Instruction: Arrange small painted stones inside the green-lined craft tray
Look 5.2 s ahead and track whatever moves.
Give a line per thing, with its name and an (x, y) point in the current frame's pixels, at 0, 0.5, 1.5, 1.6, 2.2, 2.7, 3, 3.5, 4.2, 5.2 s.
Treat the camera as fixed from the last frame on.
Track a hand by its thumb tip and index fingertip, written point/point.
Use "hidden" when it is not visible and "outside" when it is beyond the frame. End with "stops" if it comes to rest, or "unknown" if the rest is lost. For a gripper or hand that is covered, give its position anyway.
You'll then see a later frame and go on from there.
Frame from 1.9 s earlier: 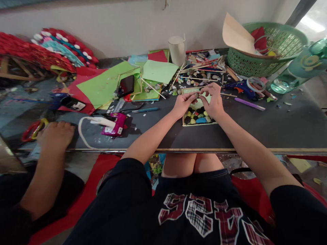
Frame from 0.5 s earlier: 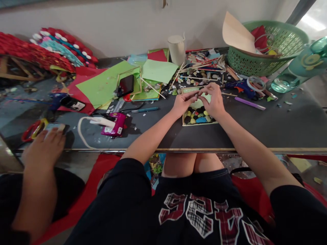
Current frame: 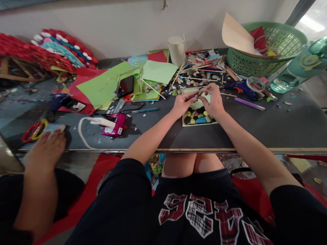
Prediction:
right hand: (198, 98)/(202, 88) (199, 99)/(200, 93) (199, 98)/(201, 94) (199, 98)/(201, 94) (198, 100)/(201, 95) (198, 99)/(200, 89) (198, 99)/(200, 89) (199, 99)/(199, 90) (198, 99)/(201, 89) (199, 96)/(202, 88)

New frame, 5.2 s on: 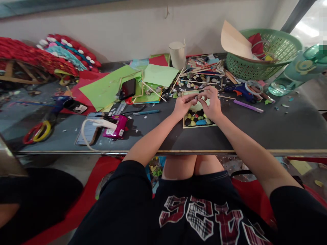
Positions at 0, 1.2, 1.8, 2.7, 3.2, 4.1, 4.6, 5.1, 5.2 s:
right hand: (199, 99)/(202, 91) (200, 100)/(198, 100) (199, 99)/(202, 97) (201, 102)/(201, 98) (197, 101)/(201, 97) (198, 100)/(201, 93) (197, 101)/(200, 93) (197, 102)/(199, 98) (198, 101)/(199, 98)

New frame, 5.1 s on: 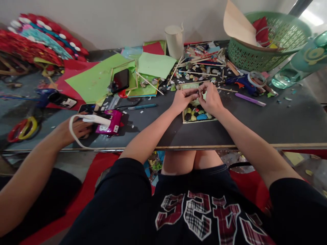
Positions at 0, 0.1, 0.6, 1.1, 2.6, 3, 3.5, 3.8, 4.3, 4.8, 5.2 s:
left hand: (199, 96)/(199, 91) (199, 95)/(199, 91) (197, 92)/(198, 88) (199, 97)/(198, 91) (195, 89)/(198, 89) (196, 90)/(199, 89) (198, 94)/(198, 88) (198, 94)/(199, 89) (198, 94)/(199, 89) (197, 96)/(200, 95) (196, 92)/(199, 93)

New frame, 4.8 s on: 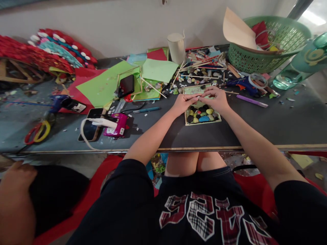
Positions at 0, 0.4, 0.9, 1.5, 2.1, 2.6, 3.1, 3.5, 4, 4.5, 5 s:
left hand: (199, 98)/(201, 98) (197, 94)/(201, 96) (198, 96)/(200, 94) (199, 100)/(198, 92) stops
right hand: (197, 99)/(200, 97) (197, 95)/(200, 97) (198, 96)/(201, 96) (195, 97)/(201, 80) (196, 97)/(201, 84) (196, 97)/(200, 83) (196, 98)/(201, 85) (197, 99)/(200, 88) (196, 98)/(201, 87) (197, 97)/(202, 87) (197, 97)/(203, 89)

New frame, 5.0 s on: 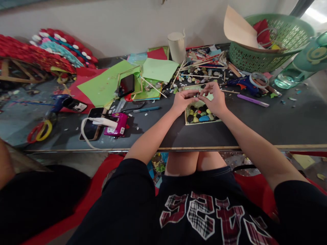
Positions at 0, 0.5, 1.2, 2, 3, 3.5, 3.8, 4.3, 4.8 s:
small dark stone: (198, 95) (198, 95) (199, 96) (200, 104) stops
left hand: (200, 100)/(199, 92) (200, 100)/(199, 92) (200, 99)/(200, 92) (198, 104)/(200, 104) (199, 104)/(195, 104) (199, 104)/(199, 104) (198, 104)/(199, 103) (199, 103)/(199, 101) (201, 104)/(204, 103)
right hand: (197, 96)/(203, 89) (197, 97)/(202, 91) (205, 90)/(207, 84) (208, 91)/(207, 84) (207, 92)/(205, 87) (205, 92)/(207, 92) (206, 89)/(210, 95) (206, 92)/(211, 96) (206, 93)/(210, 97)

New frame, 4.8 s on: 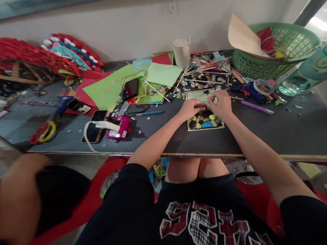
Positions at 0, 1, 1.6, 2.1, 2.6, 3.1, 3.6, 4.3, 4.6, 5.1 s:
small greenish stone: hidden hidden hidden hidden hidden (175, 94) (177, 95) (181, 96) stops
roll of white tape: (264, 86) (264, 86) (264, 86) (264, 86) (264, 86) (264, 86) (264, 86) (263, 85) (263, 84) (262, 79)
left hand: (204, 109)/(206, 108) (204, 106)/(207, 105) (203, 107)/(206, 107) (197, 96)/(198, 90) (199, 100)/(200, 100) (180, 88)/(180, 89) (179, 91)/(181, 92) (183, 95)/(186, 95) (183, 93)/(185, 94) (184, 94)/(188, 93)
right hand: (209, 98)/(213, 102) (209, 98)/(214, 102) (209, 98)/(212, 101) (211, 97)/(207, 94) (205, 101)/(202, 102) (212, 96)/(208, 96) (218, 89)/(208, 99) (256, 89)/(258, 77) (262, 90)/(263, 87) (259, 84)/(256, 79)

